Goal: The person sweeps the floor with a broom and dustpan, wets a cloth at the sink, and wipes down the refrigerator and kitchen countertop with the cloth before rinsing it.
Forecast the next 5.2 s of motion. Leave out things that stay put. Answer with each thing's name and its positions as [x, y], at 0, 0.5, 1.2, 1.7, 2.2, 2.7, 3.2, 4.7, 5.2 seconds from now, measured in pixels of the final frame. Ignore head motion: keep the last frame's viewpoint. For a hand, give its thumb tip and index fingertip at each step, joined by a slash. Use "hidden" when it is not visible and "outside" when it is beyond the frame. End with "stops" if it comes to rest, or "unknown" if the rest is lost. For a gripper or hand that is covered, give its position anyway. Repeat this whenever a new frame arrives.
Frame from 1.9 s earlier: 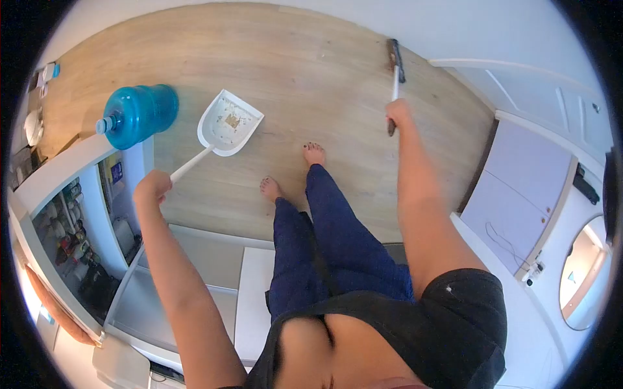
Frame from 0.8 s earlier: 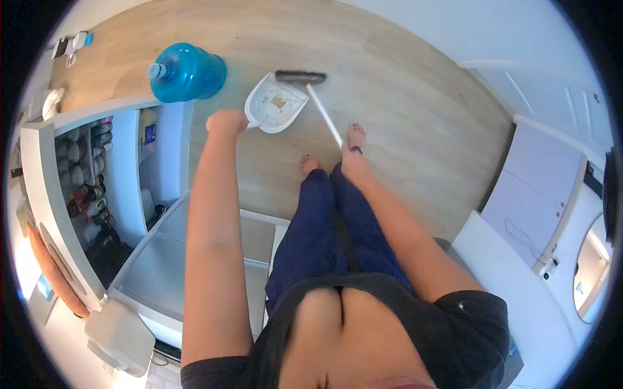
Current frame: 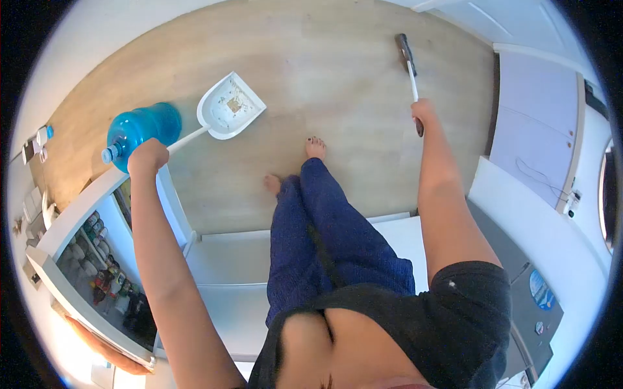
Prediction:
broom with white handle: [411, 70] [249, 126] [403, 123] [262, 134] [305, 174] [195, 157] [222, 208] [272, 119] [193, 35]
white long-handled dustpan: [231, 106] [206, 125] [229, 115] [217, 121] [178, 130] [172, 132] [160, 124] [152, 67] [169, 16]
left hand: [161, 155]/[161, 157] [158, 158]/[159, 154] [150, 136]/[152, 135] [155, 135]/[157, 132] [122, 132]/[126, 129] [128, 130]/[130, 129] [110, 123]/[111, 121] [99, 54]/[101, 56] outside
right hand: [413, 108]/[413, 112] [276, 205]/[284, 188] [390, 149]/[391, 150] [252, 216]/[264, 202] [289, 215]/[299, 208] [196, 234]/[209, 223] [211, 247]/[213, 248] [270, 173]/[274, 172] [173, 81]/[178, 82]

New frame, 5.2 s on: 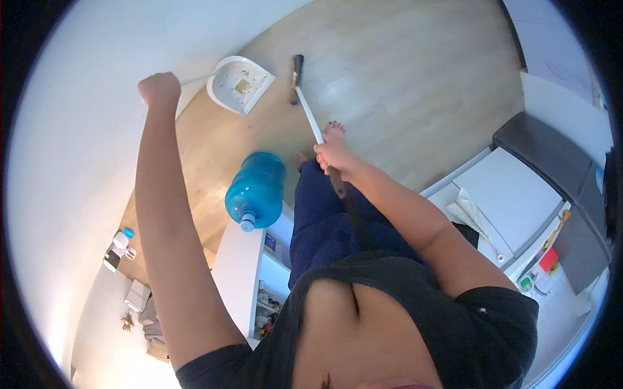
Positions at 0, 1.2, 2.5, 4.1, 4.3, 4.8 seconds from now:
broom with white handle: [302, 97] [168, 34] [486, 243] hidden hidden hidden
white long-handled dustpan: [239, 86] [176, 94] hidden hidden hidden hidden
yellow cloth: hidden hidden [547, 235] [547, 235] [550, 235] [574, 260]
left hand: [166, 85]/[167, 89] [154, 84]/[153, 66] [528, 239]/[532, 236] unknown
right hand: [314, 148]/[316, 146] [189, 11]/[195, 18] [508, 267]/[511, 263] [564, 284]/[567, 281] [557, 246]/[558, 245] [577, 261]/[578, 262]

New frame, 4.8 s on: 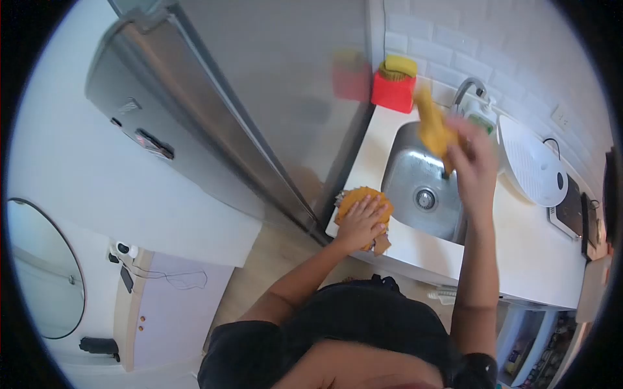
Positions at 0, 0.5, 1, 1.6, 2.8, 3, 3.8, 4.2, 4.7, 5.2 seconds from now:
yellow cloth: [434, 128] hidden hidden [158, 7] hidden hidden hidden hidden hidden hidden
orange and patterned cloth: [364, 214] [372, 198] [379, 184] [444, 163] [451, 161] [449, 161] [471, 147] [470, 149] [468, 148] [465, 155]

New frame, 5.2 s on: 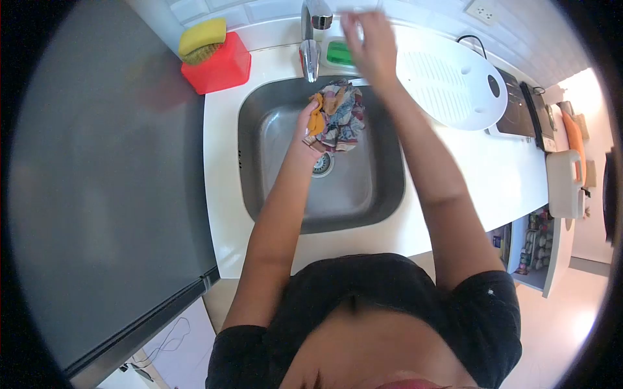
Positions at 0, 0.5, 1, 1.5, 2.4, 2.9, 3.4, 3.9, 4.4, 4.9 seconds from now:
orange and patterned cloth: [335, 118] [323, 147] [323, 146] [331, 154] [307, 141] [311, 119] [312, 118] [303, 123] [306, 123] [308, 121]
left hand: [313, 93]/[339, 90] [309, 121]/[330, 123] [310, 127]/[328, 133] [324, 161]/[325, 156] [290, 121]/[308, 124] [299, 99]/[309, 97] [289, 90]/[308, 88] [295, 99]/[299, 93] [306, 108]/[300, 97] [316, 105]/[305, 95]
right hand: [338, 25]/[343, 15] [324, 131]/[325, 129] [322, 143]/[329, 150] [339, 121]/[340, 122] [310, 110]/[318, 121] [314, 65]/[304, 76] [302, 76]/[295, 82] [293, 92]/[291, 92] [296, 89]/[295, 88] [302, 84]/[302, 87]

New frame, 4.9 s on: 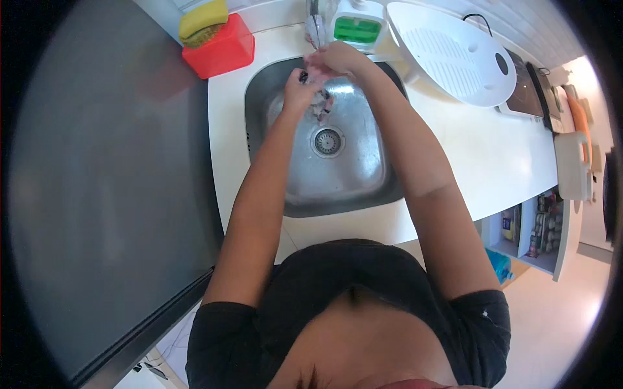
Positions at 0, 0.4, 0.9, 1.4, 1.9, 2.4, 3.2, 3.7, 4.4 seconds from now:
orange and patterned cloth: [318, 99] [319, 92] [326, 101] [323, 115] [321, 115] [316, 96] [269, 87] [414, 193] [488, 196]
red holder with sponges: [217, 43] [217, 43] [217, 43] [217, 43] [217, 43] [217, 43] [229, 51] [369, 114] [481, 143]
left hand: [326, 82]/[314, 73] [324, 79]/[315, 74] [342, 88]/[341, 84] [343, 90]/[341, 96] [330, 85]/[325, 94] [260, 68]/[255, 61] [210, 72]/[194, 56] [344, 155]/[325, 107] [470, 163]/[468, 131]
right hand: [311, 60]/[311, 64] [313, 56]/[328, 69] [322, 101]/[311, 99] [298, 118]/[304, 121] [302, 121]/[308, 117] [308, 107]/[317, 93] [250, 70]/[257, 35] [412, 177]/[427, 125] [497, 185]/[504, 159]

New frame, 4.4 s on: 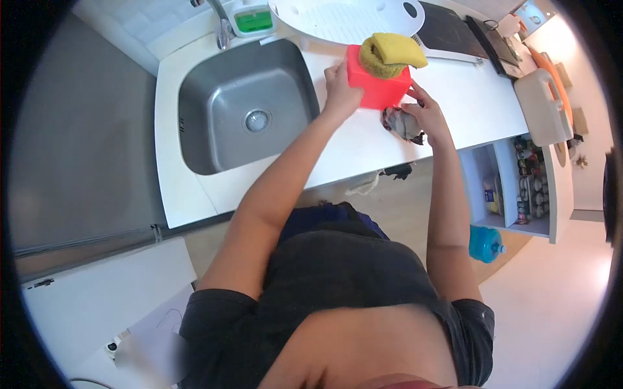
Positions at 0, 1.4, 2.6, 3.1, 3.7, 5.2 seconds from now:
orange and patterned cloth: [402, 124] [246, 184] [167, 216] [175, 175] [171, 76] [165, 80]
left hand: [359, 89]/[349, 62] [156, 159]/[161, 151] [123, 194]/[131, 182] [126, 200]/[129, 192] [154, 198]/[153, 191] [172, 140]/[164, 127]
right hand: [405, 106]/[410, 81] [239, 204]/[230, 176] [169, 223]/[159, 214] [182, 181]/[171, 176] [166, 82]/[167, 77] [158, 96]/[153, 86]

